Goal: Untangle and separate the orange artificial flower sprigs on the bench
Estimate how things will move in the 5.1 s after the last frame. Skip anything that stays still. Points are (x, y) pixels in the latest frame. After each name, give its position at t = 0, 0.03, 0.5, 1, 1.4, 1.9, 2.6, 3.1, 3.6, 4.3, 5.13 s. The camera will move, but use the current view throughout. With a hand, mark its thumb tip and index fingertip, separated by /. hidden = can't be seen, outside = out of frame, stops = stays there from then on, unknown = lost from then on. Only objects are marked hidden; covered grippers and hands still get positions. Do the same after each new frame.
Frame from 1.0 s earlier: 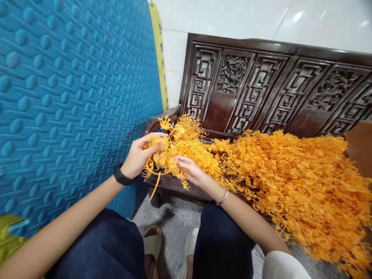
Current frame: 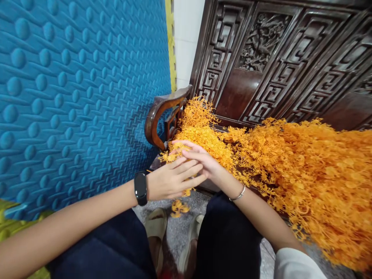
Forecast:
orange artificial flower sprig: (176, 174) (174, 172) (177, 163) (173, 172) (177, 167) (180, 173) (167, 170) (169, 170) (169, 169) (167, 166) (168, 164)
left hand: (189, 186)/(205, 178) (187, 187)/(206, 178) (188, 154)/(183, 141) (190, 167)/(185, 165) (186, 152)/(185, 158) (186, 156)/(182, 163) (183, 161)/(177, 166) (185, 162)/(179, 167) (183, 161)/(180, 166) (181, 156)/(179, 157) (179, 153)/(177, 159)
right hand: (182, 154)/(174, 143) (183, 152)/(176, 142) (183, 155)/(182, 140) (188, 151)/(191, 142) (194, 139)/(201, 135) (214, 125)/(224, 126) (206, 134)/(204, 131) (197, 142)/(202, 132) (196, 140)/(201, 129) (211, 127)/(207, 127) (189, 136)/(192, 137)

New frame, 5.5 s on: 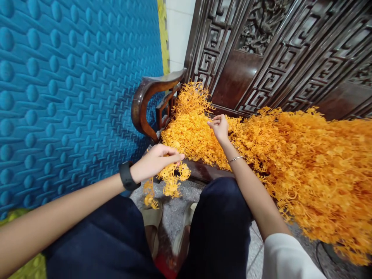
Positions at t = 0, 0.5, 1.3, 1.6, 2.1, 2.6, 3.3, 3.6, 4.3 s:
orange artificial flower sprig: (170, 175) (170, 173) (184, 195) (181, 184) (176, 163) (185, 179) (169, 161) (168, 172) (169, 167)
left hand: (186, 157)/(178, 168) (184, 158)/(169, 160) (191, 171)/(180, 181) (192, 165)/(179, 174) (185, 149)/(174, 157) (199, 159)/(198, 170) (181, 143)/(175, 152) (187, 157)/(178, 159) (181, 142)/(175, 155)
right hand: (208, 122)/(215, 119) (182, 143)/(176, 142) (194, 113)/(198, 118) (182, 153)/(181, 153) (183, 117)/(189, 125) (202, 121)/(207, 119) (179, 145)/(185, 142) (179, 133)/(185, 135) (183, 134)/(188, 129)

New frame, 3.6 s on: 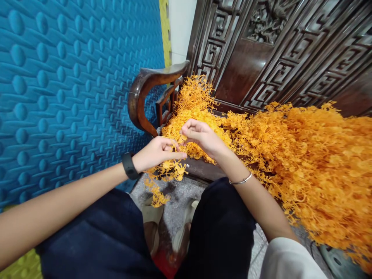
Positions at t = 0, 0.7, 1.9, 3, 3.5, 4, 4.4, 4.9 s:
orange artificial flower sprig: (167, 170) (168, 166) (159, 162) (163, 162) (157, 156) (152, 156) (163, 153) (167, 162)
left hand: (187, 155)/(178, 157) (180, 139)/(174, 153) (182, 148)/(178, 141) (177, 144)/(181, 142) (173, 140)/(176, 131) (176, 138)/(169, 146) (180, 129)/(175, 138) (188, 145)/(184, 151)
right hand: (178, 129)/(185, 132) (183, 130)/(189, 125) (176, 141)/(182, 138) (202, 125)/(201, 120) (171, 145)/(175, 142) (174, 129)/(177, 129) (184, 120)/(186, 120) (178, 141)/(182, 142)

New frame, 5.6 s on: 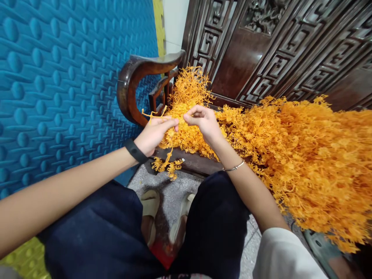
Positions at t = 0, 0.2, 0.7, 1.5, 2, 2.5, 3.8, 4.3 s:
orange artificial flower sprig: (167, 149) (165, 153) (172, 150) (168, 150) (168, 151) (169, 146) (173, 150) (182, 152)
left hand: (177, 124)/(174, 134) (180, 128)/(178, 139) (184, 132)/(192, 124) (182, 138)/(192, 120) (180, 134)/(184, 128) (172, 129)/(178, 124) (182, 118)/(176, 123) (197, 121)/(196, 124)
right hand: (189, 112)/(195, 114) (217, 104)/(219, 105) (191, 117)/(183, 119) (177, 122)/(180, 120) (210, 114)/(213, 108) (179, 127)/(173, 121) (192, 106)/(192, 107) (205, 109)/(208, 105)

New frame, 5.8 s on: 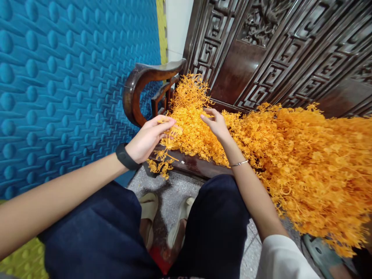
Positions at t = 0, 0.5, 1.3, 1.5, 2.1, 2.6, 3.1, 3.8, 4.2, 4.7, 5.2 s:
orange artificial flower sprig: (164, 151) (161, 149) (174, 161) (179, 161) (168, 155) (171, 153) (166, 151) (162, 153) (162, 155) (163, 153) (171, 154)
left hand: (178, 122)/(177, 123) (178, 124)/(175, 118) (182, 129)/(184, 132) (181, 126)/(184, 127) (178, 124)/(181, 123) (179, 133)/(180, 123) (182, 135)/(178, 127) (180, 124)/(170, 136) (178, 126)/(166, 137) (178, 121)/(169, 134) (177, 122)/(177, 123)
right hand: (199, 115)/(202, 112) (176, 125)/(181, 124) (212, 115)/(214, 113) (207, 117)/(211, 117) (208, 118)/(205, 110) (198, 117)/(197, 116) (174, 134)/(178, 132) (179, 125)/(184, 125) (179, 120)/(185, 122) (217, 107)/(218, 109) (198, 115)/(197, 114)

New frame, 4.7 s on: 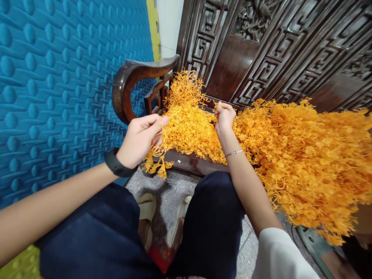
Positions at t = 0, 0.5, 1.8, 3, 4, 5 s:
orange artificial flower sprig: (157, 153) (165, 154) (162, 149) (150, 146) (156, 148) (157, 150)
left hand: (171, 120)/(162, 134) (171, 120)/(171, 122) (178, 137)/(161, 130) (168, 126)/(160, 125) (168, 122)/(158, 122) (172, 135)/(169, 124)
right hand: (212, 104)/(213, 106) (193, 113)/(192, 112) (168, 124)/(171, 124) (176, 115)/(179, 117) (171, 114)/(174, 116) (185, 117)/(182, 113)

